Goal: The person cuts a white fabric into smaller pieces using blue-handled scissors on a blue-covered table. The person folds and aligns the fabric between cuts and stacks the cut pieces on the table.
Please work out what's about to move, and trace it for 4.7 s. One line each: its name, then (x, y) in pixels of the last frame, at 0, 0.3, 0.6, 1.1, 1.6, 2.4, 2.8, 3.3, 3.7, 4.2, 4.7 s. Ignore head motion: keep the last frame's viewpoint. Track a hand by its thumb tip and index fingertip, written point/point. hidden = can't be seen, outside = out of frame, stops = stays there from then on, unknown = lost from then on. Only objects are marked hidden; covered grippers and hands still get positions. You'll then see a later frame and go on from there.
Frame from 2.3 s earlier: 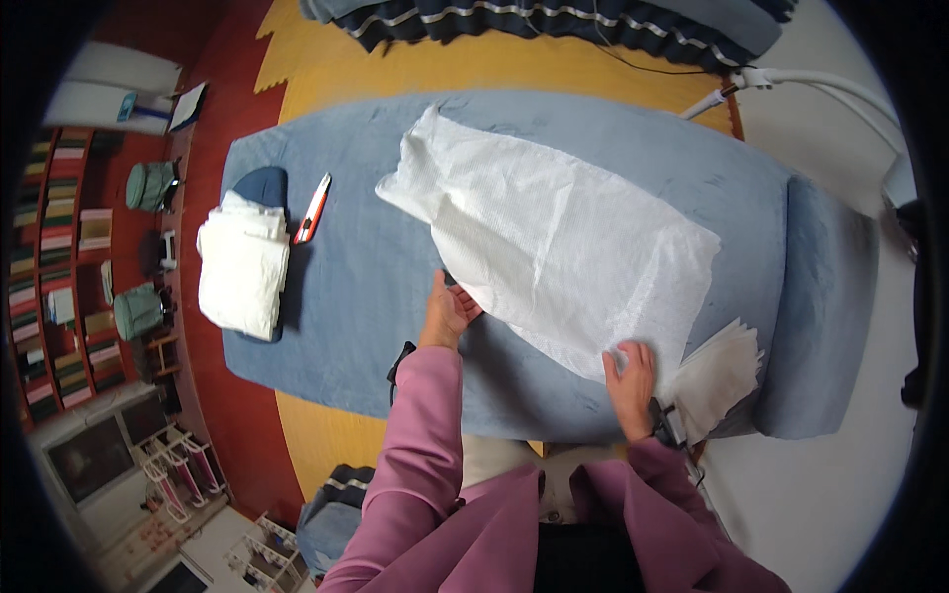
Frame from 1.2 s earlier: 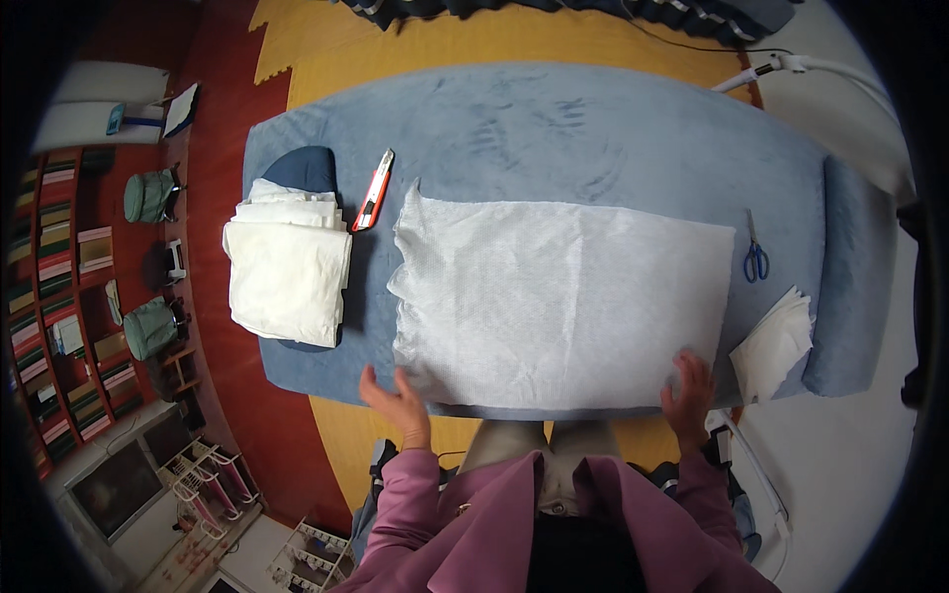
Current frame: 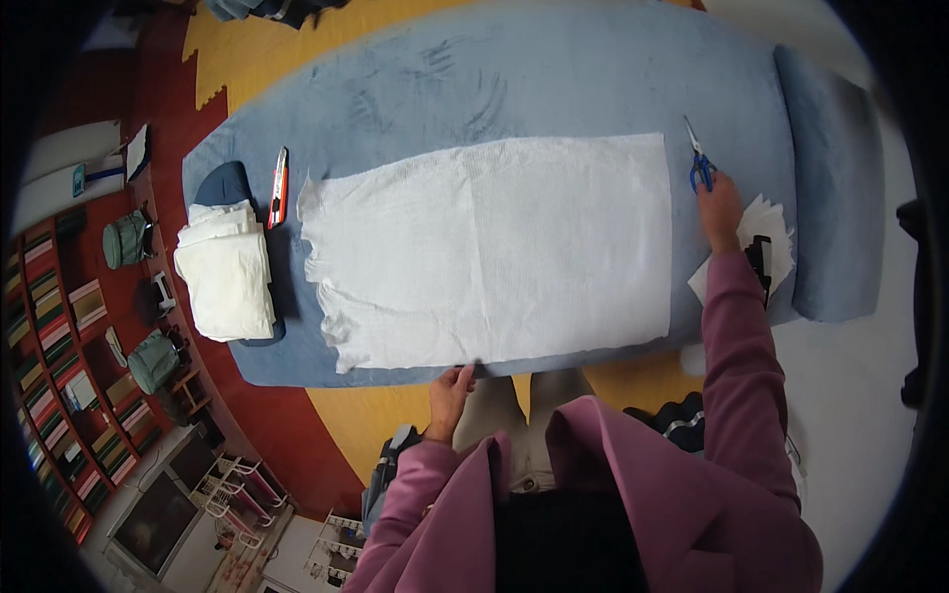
blue-handled scissors: (698, 159) (642, 330) (506, 424) (495, 400) (493, 398) (493, 397) (498, 396) (492, 408) stops
left hand: (471, 369)/(470, 377) (478, 355)/(479, 360) (487, 359)/(479, 368) (486, 362)/(480, 368) (488, 358)/(484, 364) (485, 359)/(489, 372) stops
right hand: (702, 183)/(710, 175) (621, 337)/(625, 337) (497, 424)/(506, 433) (483, 392)/(494, 416) (482, 392)/(494, 416) (482, 389)/(494, 415) (483, 401)/(492, 394) (483, 406)/(494, 421) stops

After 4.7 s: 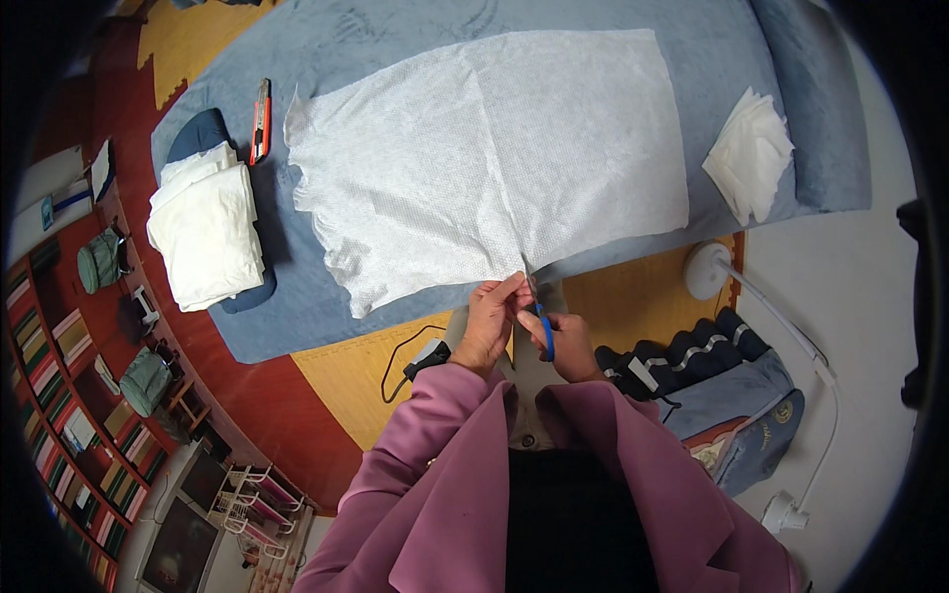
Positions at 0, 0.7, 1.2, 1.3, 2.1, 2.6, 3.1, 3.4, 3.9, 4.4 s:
white fabric sheet: (489, 160) (490, 162) (490, 164) (489, 164) (487, 162) (487, 168) (492, 176) (493, 181) (497, 189) (497, 189)
blue-handled scissors: (538, 307) (534, 303) (535, 301) (534, 300) (542, 298) (540, 291) (544, 300) (541, 293) (547, 290) (559, 310)
left hand: (516, 273)/(523, 281) (517, 285)/(522, 289) (514, 286)/(519, 298) (512, 280)/(528, 289) (516, 262)/(522, 277) (526, 280)/(535, 293) (515, 286)/(524, 293) (525, 304)/(529, 309) (529, 319)/(535, 313) (522, 315)/(522, 309)
right hand: (521, 314)/(535, 343) (518, 308)/(533, 340) (517, 302)/(528, 332) (517, 303)/(526, 331) (531, 291)/(534, 332) (533, 283)/(537, 328) (543, 282)/(536, 329) (539, 274)/(533, 321) (543, 272)/(546, 313) (554, 294)/(551, 345)

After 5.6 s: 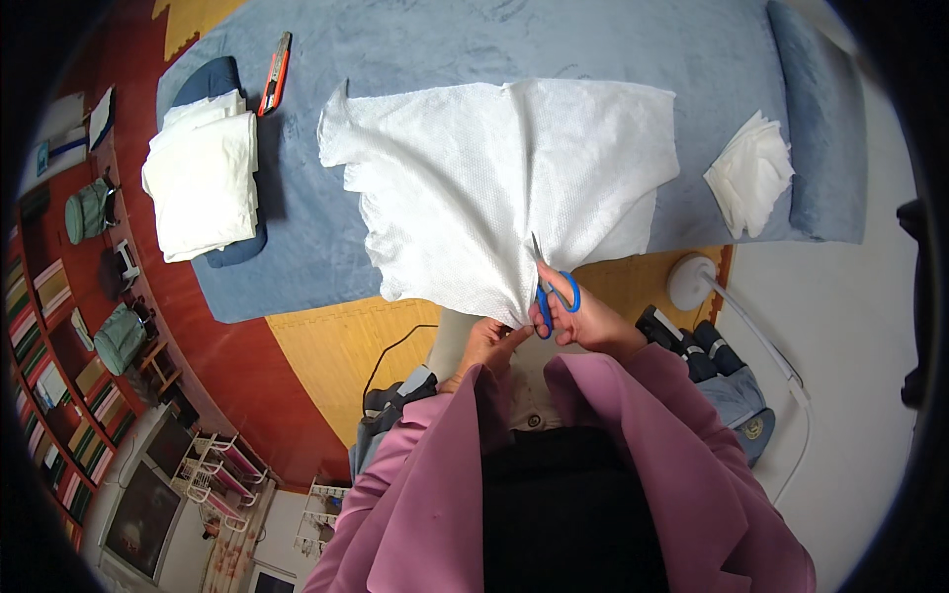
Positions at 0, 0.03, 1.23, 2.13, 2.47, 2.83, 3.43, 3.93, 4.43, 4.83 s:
white fabric sheet: (507, 190) (506, 190) (509, 189) (492, 175) (478, 179) (491, 166) (543, 172) stops
blue-handled scissors: (546, 282) (545, 281) (552, 293) (618, 230) (653, 217) (655, 211) (615, 294) (558, 294) (560, 280) (566, 279)
left hand: (529, 328)/(527, 311) (530, 329)/(528, 313) (447, 324)/(446, 313) (268, 212)/(267, 225) (384, 217)/(377, 215) (440, 236)/(432, 212) (520, 291)/(524, 269) (535, 270)/(534, 262) (541, 284)/(538, 271) (551, 278)/(556, 289)
right hand: (541, 267)/(537, 314) (543, 263)/(538, 309) (541, 308)/(564, 316) (605, 235)/(624, 236) (632, 220)/(647, 222) (650, 215)/(666, 202) (597, 307)/(616, 292) (545, 289)/(554, 318) (544, 286)/(561, 318) (548, 285)/(561, 313)

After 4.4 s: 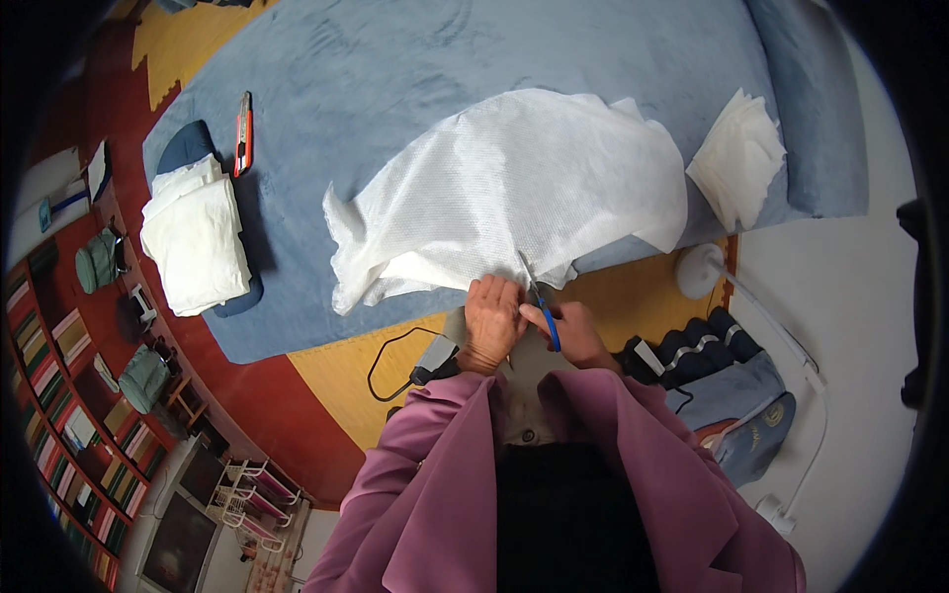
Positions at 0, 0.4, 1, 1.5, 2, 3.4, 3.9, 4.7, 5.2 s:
white fabric sheet: (507, 193) (505, 197) (501, 195) (503, 196) (500, 208) (501, 213) (503, 203) (508, 212) (494, 223)
blue-handled scissors: (541, 301) (544, 301) (547, 302) (556, 305) (549, 286) (549, 254) (556, 260) (574, 277) (582, 269)
left hand: (524, 306)/(518, 295) (531, 300)/(539, 309) (522, 268)/(548, 277) (527, 274)/(535, 286) (541, 296)/(546, 297) (522, 322)/(514, 321) (545, 275)/(522, 247) (556, 279)/(555, 271) (541, 287)/(544, 275)
right hand: (524, 309)/(547, 337) (526, 310)/(544, 335) (534, 303)/(542, 334) (530, 299)/(548, 329) (526, 290)/(551, 318) (531, 256)/(548, 285) (537, 266)/(556, 294) (557, 280)/(579, 311) (556, 288)/(604, 296)

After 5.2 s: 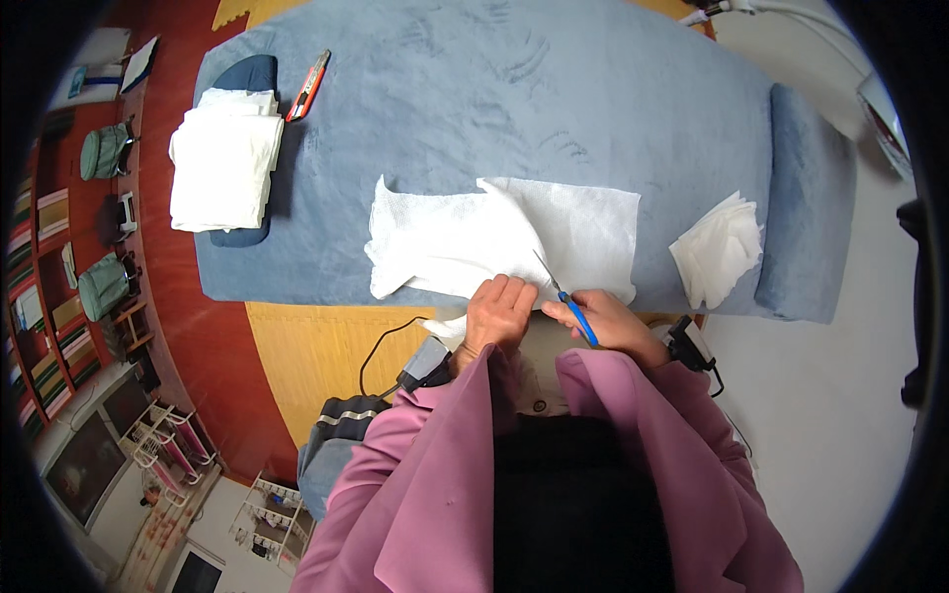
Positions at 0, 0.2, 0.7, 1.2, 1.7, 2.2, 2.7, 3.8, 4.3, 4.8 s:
white fabric sheet: (504, 240) (503, 239) (498, 254) (488, 240) (482, 262) (484, 273) (496, 275) (485, 253) stops
blue-handled scissors: (565, 298) (560, 292) (552, 281) (546, 265) (546, 285) (545, 276) (561, 235) (569, 246) (575, 243) (581, 233)
left hand: (527, 305)/(533, 295) (529, 299)/(540, 285) (526, 321)/(539, 312) (496, 274)/(498, 262) (531, 311)/(533, 306) (542, 335)/(547, 327) (531, 342)/(537, 333) (543, 250)/(548, 242) (551, 256)/(555, 247) (531, 267)/(534, 241)
right hand: (541, 306)/(576, 328) (539, 304)/(573, 319) (535, 284)/(563, 314) (524, 264)/(552, 298) (533, 287)/(562, 322) (530, 264)/(555, 305) (545, 217)/(558, 255) (558, 230)/(567, 281) (562, 223)/(571, 273) (570, 226)/(593, 276)

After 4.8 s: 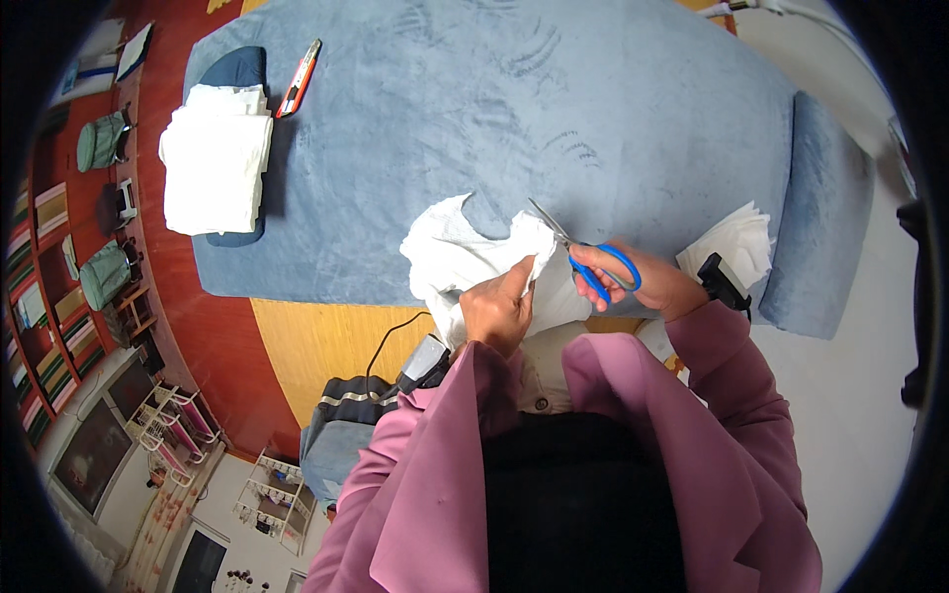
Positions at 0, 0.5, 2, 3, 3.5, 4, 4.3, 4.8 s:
white fabric sheet: (486, 264) (495, 270) (484, 272) (430, 288) (403, 284) (434, 212) (646, 44) (566, 142)
blue-handled scissors: (581, 254) (581, 255) (571, 266) (367, 152) (322, 152) stops
left hand: (529, 279)/(533, 254) (516, 313)/(528, 295) (527, 314)/(538, 298) (416, 305)/(417, 307) (372, 288)/(378, 284) (412, 260)/(399, 237) (357, 139)/(341, 108) (474, 225)/(489, 208)
right hand: (570, 247)/(591, 296) (574, 244)/(593, 288) (571, 265)/(594, 302) (381, 161)/(395, 157) (331, 168)/(333, 158) (440, 183)/(449, 180) (825, 118)/(828, 98) (694, 243)/(688, 232)

